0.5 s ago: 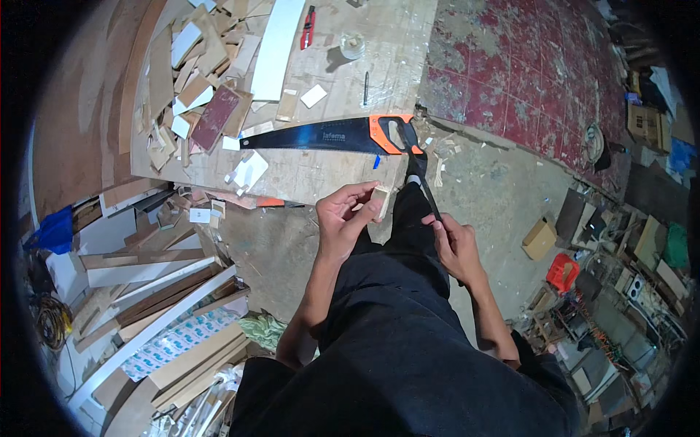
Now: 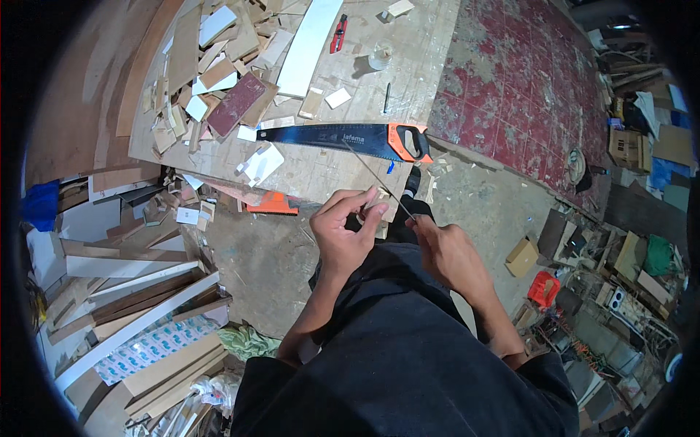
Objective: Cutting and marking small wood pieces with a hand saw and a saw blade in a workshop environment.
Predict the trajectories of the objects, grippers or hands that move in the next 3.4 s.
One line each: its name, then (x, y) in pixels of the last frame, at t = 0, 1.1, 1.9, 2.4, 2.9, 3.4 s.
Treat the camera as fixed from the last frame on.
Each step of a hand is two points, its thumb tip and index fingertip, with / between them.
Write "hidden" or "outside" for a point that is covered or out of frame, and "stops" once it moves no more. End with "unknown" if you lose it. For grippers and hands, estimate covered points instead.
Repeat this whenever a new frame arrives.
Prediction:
small wood block: (385, 208) (416, 234) (340, 243) (358, 225) (300, 203) (234, 189)
thin saw blade with black grip: (381, 182) (429, 152) (422, 91) (405, 65) (405, 71) (405, 71)
left hand: (381, 206)/(374, 188) (406, 241)/(397, 205) (346, 245)/(346, 229) (359, 228)/(353, 215) (294, 199)/(298, 195) (230, 200)/(229, 185)
right hand: (424, 239)/(417, 224) (452, 244)/(438, 238) (417, 111)/(421, 112) (397, 101)/(409, 86) (256, 115)/(244, 95) (249, 121)/(244, 103)

